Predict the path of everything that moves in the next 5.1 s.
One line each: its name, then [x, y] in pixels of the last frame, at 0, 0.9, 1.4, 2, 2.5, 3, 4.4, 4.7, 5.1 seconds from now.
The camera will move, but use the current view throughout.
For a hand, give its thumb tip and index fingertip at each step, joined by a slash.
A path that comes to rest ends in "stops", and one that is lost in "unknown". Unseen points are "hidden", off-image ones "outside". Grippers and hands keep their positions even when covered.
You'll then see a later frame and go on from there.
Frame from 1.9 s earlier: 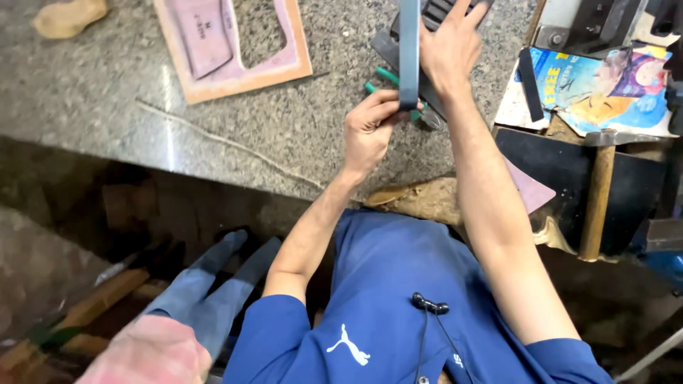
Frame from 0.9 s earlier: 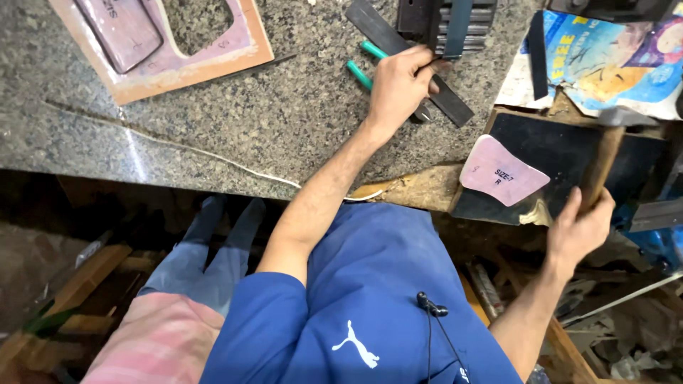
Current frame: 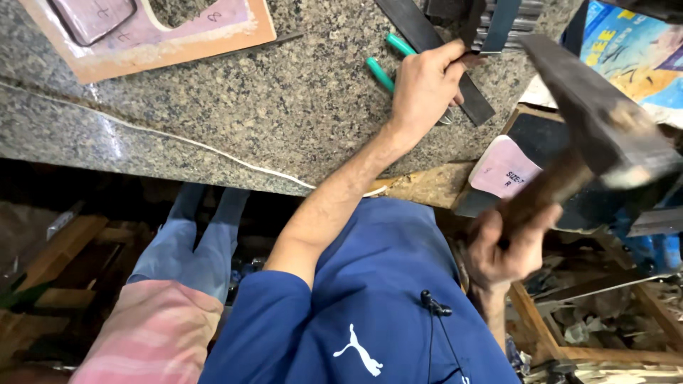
wooden-handled hammer: [563, 176] [604, 172] [530, 135] [534, 136] [503, 100] [553, 108] [566, 220] stops
long bent steel strip: [502, 23] [503, 25] [493, 31] [498, 40] [508, 14] [505, 27] [561, 115] [565, 190] [535, 383]
left hand: [462, 59]/[475, 56] [471, 53]/[482, 42] [459, 53]/[473, 38] [460, 54]/[477, 38] [458, 58]/[475, 39] [459, 57]/[470, 38] [512, 226]/[528, 212] [515, 299]/[535, 303] outside
right hand: [495, 209]/[560, 201] [536, 198]/[573, 178] [498, 169]/[548, 149] [493, 158]/[523, 133] [488, 148]/[523, 120] [516, 146]/[560, 120] [551, 244]/[572, 221] [554, 317]/[563, 306] outside

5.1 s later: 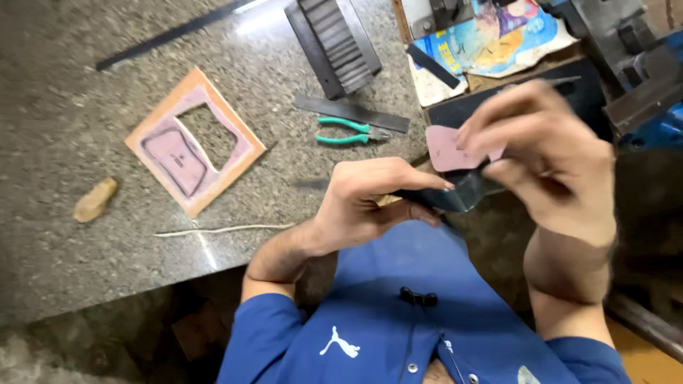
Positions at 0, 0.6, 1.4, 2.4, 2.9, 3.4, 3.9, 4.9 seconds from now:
wooden-handled hammer: [566, 82] [566, 82] [566, 82] [566, 82] [566, 82] [566, 82] outside outside
long bent steel strip: [411, 194] [429, 195] [396, 167] [410, 167] [410, 165] [406, 160] [623, 171] [662, 195]
left hand: [426, 210]/[444, 185] [401, 196]/[431, 183] [448, 196]/[455, 181] [449, 195]/[456, 180] [449, 192]/[454, 178] [451, 191]/[461, 177] [591, 195]/[621, 176] [647, 202]/[646, 197]
right hand: [494, 165]/[488, 140] [476, 178]/[481, 146] [471, 203]/[468, 162] [489, 196]/[481, 166] [489, 193]/[479, 169] [491, 193]/[489, 163] [534, 140]/[546, 124] [641, 277]/[671, 274]

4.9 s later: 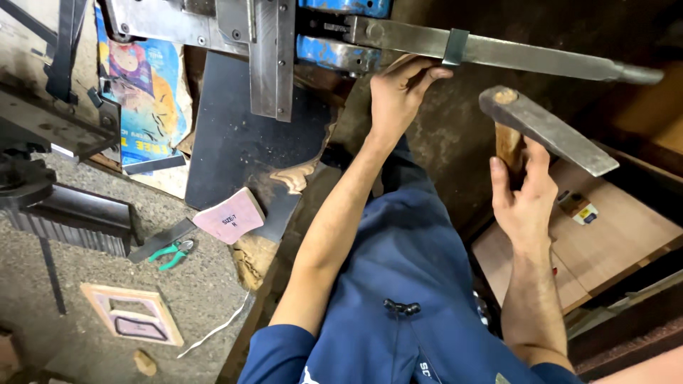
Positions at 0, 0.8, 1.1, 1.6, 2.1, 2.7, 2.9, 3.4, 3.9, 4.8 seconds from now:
wooden-handled hammer: [509, 144] [525, 105] [525, 106] [504, 90] [472, 96] [500, 97] [486, 97] [517, 148] [322, 178] [282, 162]
long bent steel strip: [455, 48] [462, 45] [465, 45] [462, 45] [450, 42] [466, 48] [467, 39] [404, 97] [183, 332] [227, 240]
left hand: [443, 72]/[441, 66] [443, 70]/[447, 65] [444, 72]/[447, 66] [447, 73]/[446, 62] [447, 70]/[449, 63] [451, 69]/[442, 62] [450, 69]/[442, 60] [403, 130]/[403, 110] [194, 348]/[170, 355] [267, 235]/[260, 230]
right hand: [497, 160]/[528, 132] [502, 114]/[533, 80] [502, 119]/[530, 89] [503, 125]/[528, 88] [476, 119]/[493, 83] [495, 115]/[516, 80] [495, 92]/[518, 52] [519, 159]/[546, 110] [339, 180]/[316, 148] [296, 201]/[253, 194]

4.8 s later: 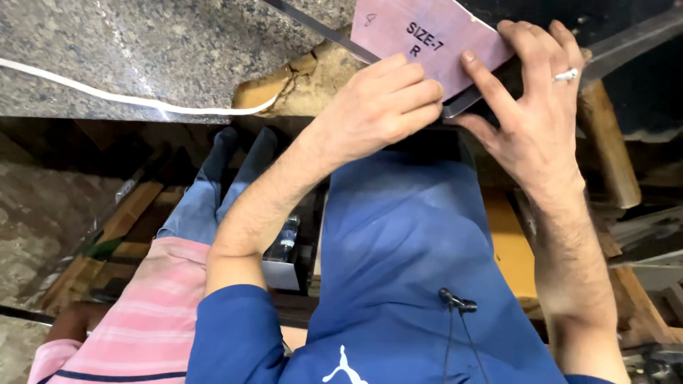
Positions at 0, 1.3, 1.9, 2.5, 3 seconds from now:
long bent steel strip: [336, 37] [365, 39] [374, 38] [354, 25] [349, 14]
left hand: [412, 121]/[420, 110] [412, 111]/[412, 106] [411, 109]/[409, 104] [399, 90]/[409, 76] [399, 90]/[410, 74]
right hand: [462, 120]/[473, 60] [467, 108]/[475, 66] [469, 103]/[469, 67] stops

